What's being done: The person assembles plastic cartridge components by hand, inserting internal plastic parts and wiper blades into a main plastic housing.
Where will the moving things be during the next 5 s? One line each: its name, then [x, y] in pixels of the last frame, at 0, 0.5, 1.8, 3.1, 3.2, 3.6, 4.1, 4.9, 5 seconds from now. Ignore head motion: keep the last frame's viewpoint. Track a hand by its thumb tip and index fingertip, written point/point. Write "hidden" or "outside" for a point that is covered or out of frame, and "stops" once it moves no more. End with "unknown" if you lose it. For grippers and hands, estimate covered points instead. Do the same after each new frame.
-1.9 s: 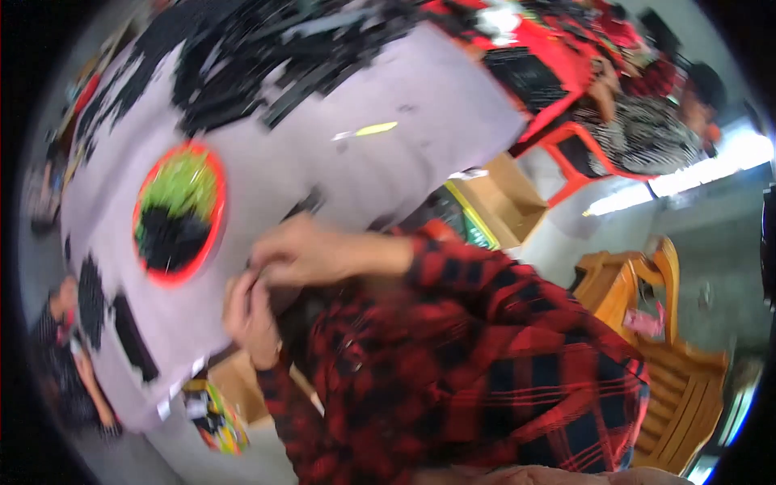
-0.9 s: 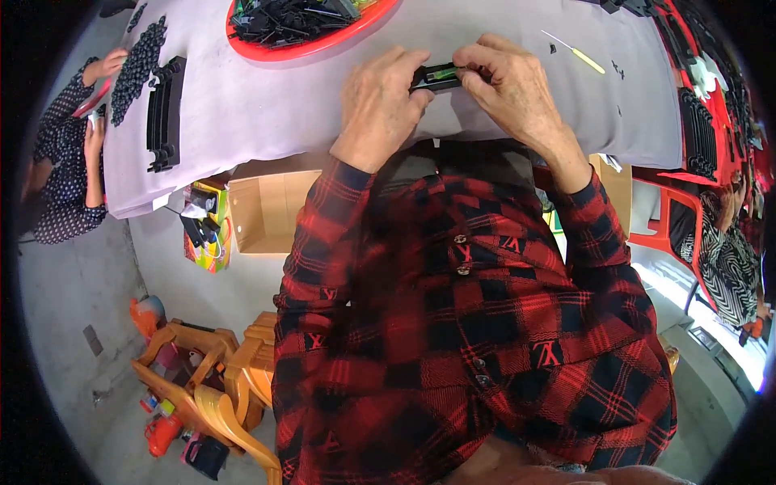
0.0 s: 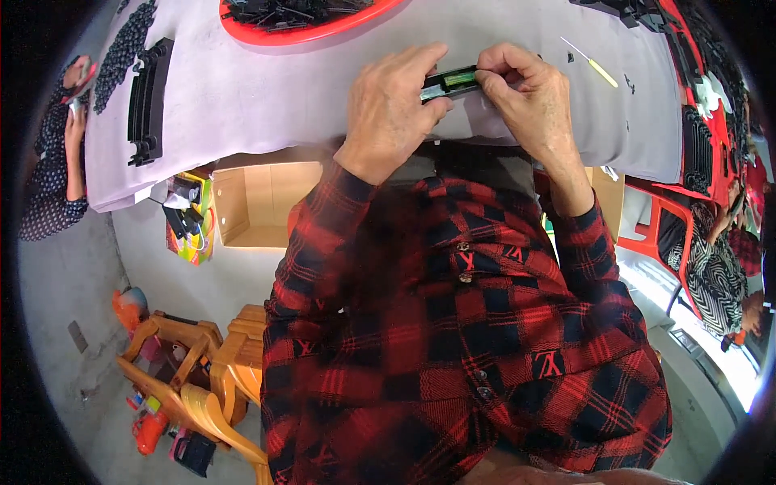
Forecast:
left hand: [442, 102]/[443, 48] [444, 102]/[447, 49] [440, 103]/[444, 52] [442, 108]/[441, 57] [437, 107]/[439, 57] [438, 106]/[439, 55] [442, 109]/[442, 63] [430, 104]/[428, 54] [433, 103]/[430, 53]
right hand: [486, 77]/[485, 67] [483, 73]/[484, 68] [464, 104]/[476, 80] [489, 100]/[483, 78] [482, 103]/[473, 80] [474, 110]/[463, 86] [469, 113]/[456, 95] [476, 106]/[462, 83] [480, 106]/[463, 82]

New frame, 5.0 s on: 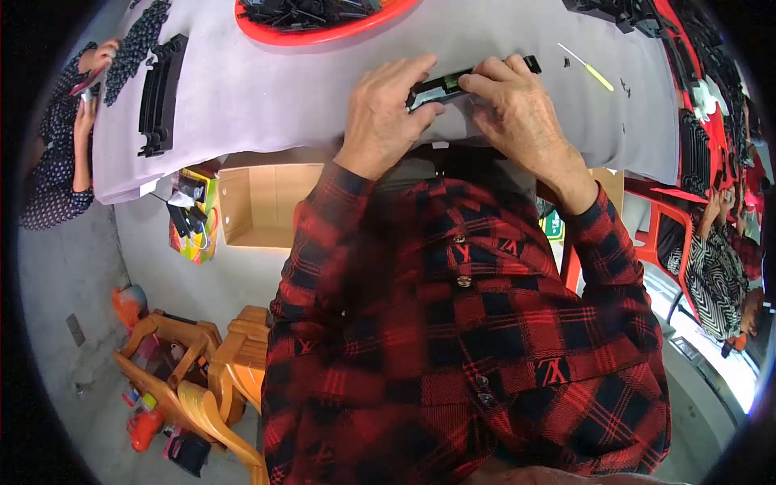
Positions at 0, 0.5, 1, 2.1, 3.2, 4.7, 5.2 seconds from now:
long black plastic housing: [455, 84] [451, 85] [454, 92] [434, 90] [434, 90] [447, 87] [446, 81]
small flat black plastic strip: hidden hidden hidden [432, 56] [487, 131] [466, 85] [465, 84]
left hand: [435, 107]/[433, 59] [435, 113]/[428, 61] [439, 124]/[430, 70] [423, 84]/[400, 46] [460, 152]/[475, 130] [451, 110]/[440, 55] [445, 104]/[469, 74]
right hand: [480, 110]/[464, 87] [505, 88]/[497, 68] [447, 14]/[439, 4] [448, 51]/[440, 41] [501, 128]/[498, 127] [484, 71]/[489, 69] [487, 75]/[492, 64]

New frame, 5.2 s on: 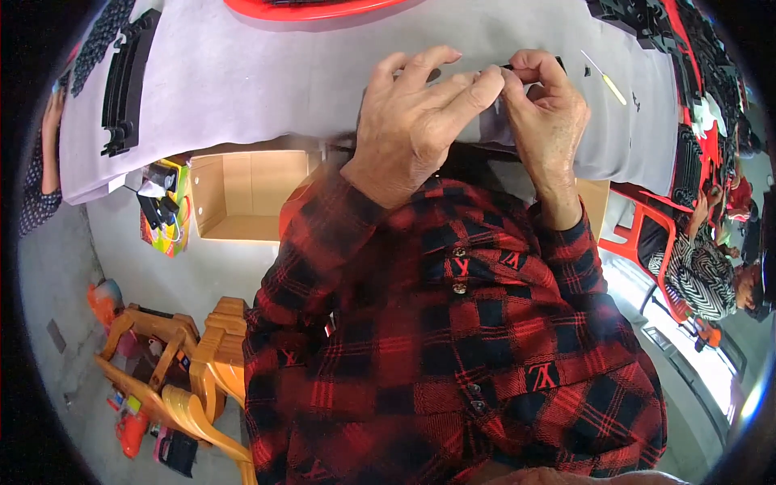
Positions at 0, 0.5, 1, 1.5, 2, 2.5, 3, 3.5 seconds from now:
long black plastic housing: [470, 80] [480, 79] [478, 81] [484, 71] [480, 75] [477, 73] [471, 65] [461, 69]
left hand: [459, 102]/[494, 73] [453, 114]/[483, 90] [454, 121]/[482, 94] [453, 115]/[477, 85] [439, 116]/[462, 90] [425, 101]/[451, 76] [413, 95]/[438, 73] [393, 100]/[430, 80]
right hand: [506, 73]/[512, 62] [501, 73]/[505, 61] [495, 77]/[502, 60] [505, 91]/[502, 63] [472, 100]/[467, 69] [455, 94]/[453, 66] [436, 93]/[435, 60] [426, 102]/[422, 73]

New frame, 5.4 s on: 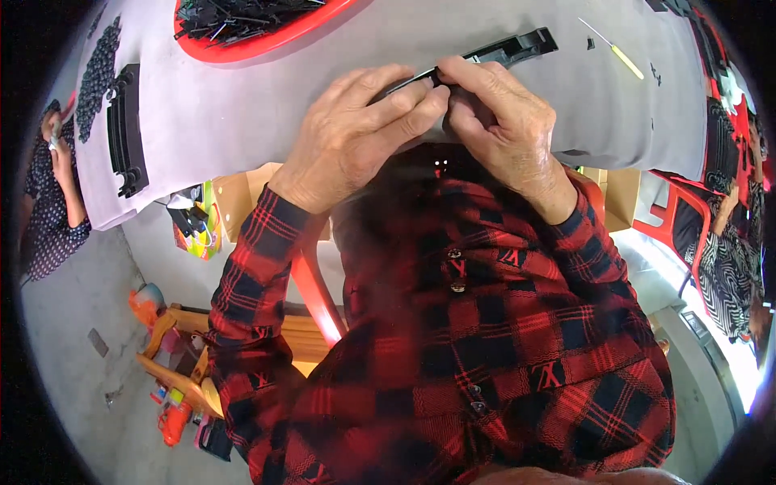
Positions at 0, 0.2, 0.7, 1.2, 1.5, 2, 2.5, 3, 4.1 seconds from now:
long black plastic housing: [451, 70] [454, 71] [449, 72] [452, 66] [455, 63] [458, 61] [467, 67] [476, 65] [474, 66]
left hand: [413, 126]/[441, 98] [413, 131]/[444, 97] [409, 133]/[444, 97] [404, 129]/[444, 93] [403, 122]/[446, 87] [416, 117]/[465, 82] [425, 119]/[471, 86] [422, 122]/[478, 80] [441, 118]/[486, 85]
right hand: [459, 95]/[445, 65] [459, 95]/[445, 65] [456, 93]/[443, 65] [454, 95]/[434, 59] [453, 92]/[437, 48] [465, 74]/[454, 24] [519, 85]/[516, 25] [513, 97]/[505, 32] [505, 93]/[482, 35]

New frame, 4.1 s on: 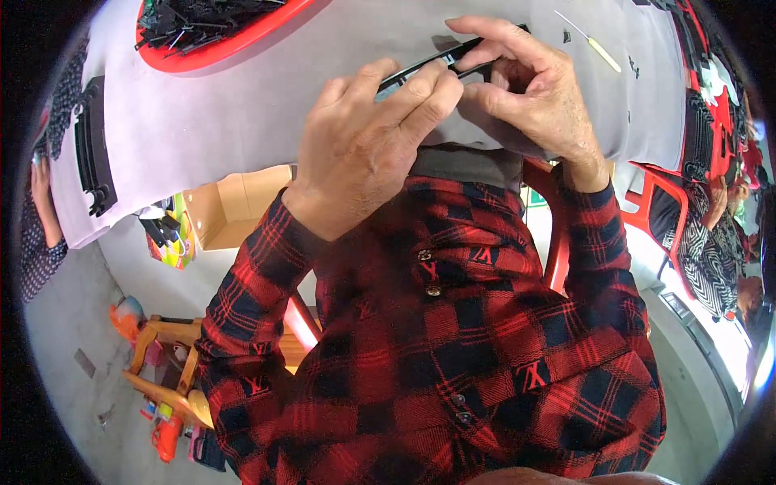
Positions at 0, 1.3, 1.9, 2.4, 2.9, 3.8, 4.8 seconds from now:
left hand: [408, 117]/[455, 82] [419, 113]/[460, 80] [418, 114]/[458, 82] [419, 117]/[460, 84] [415, 117]/[456, 80] [399, 128]/[453, 76] [405, 135]/[453, 82]
right hand: [476, 89]/[452, 29] [468, 49]/[467, 45] [469, 54]/[474, 49] [464, 56]/[471, 47] [461, 53]/[464, 44] [461, 53]/[460, 41] [450, 58]/[450, 45]

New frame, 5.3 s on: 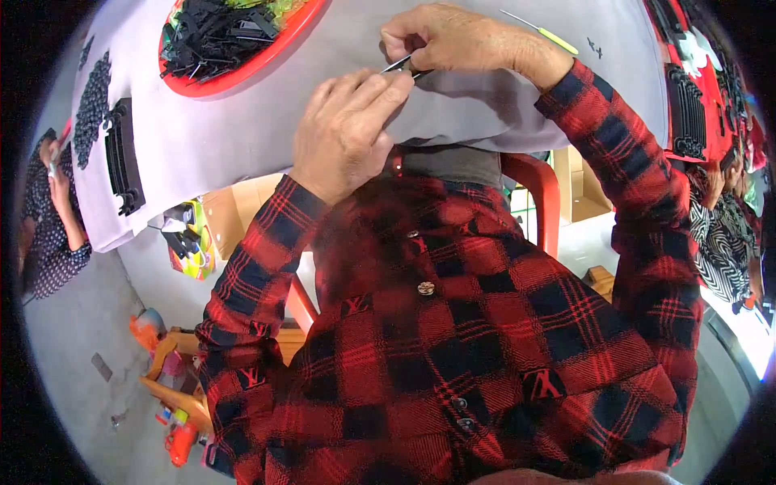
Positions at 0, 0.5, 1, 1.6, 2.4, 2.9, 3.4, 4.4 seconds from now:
long black plastic housing: [406, 67] [404, 77] [398, 83] [397, 83] [382, 89] [387, 87] [400, 85] [267, 141]
small flat black plastic strip: hidden [408, 75] [401, 81] [400, 81] [384, 87] [389, 85] [404, 82] [270, 135]
left hand: [379, 124]/[410, 79] [366, 116]/[366, 69] [374, 117]/[358, 81] [374, 116]/[366, 91] [367, 116]/[355, 65] [367, 118]/[358, 64] [383, 118]/[370, 79] [275, 174]/[245, 165]
right hand: [417, 66]/[416, 58] [459, 60]/[454, 42] [424, 109]/[424, 74] [417, 106]/[415, 74] [389, 123]/[375, 110] [393, 123]/[391, 111] [431, 99]/[433, 61] [430, 86]/[424, 58]

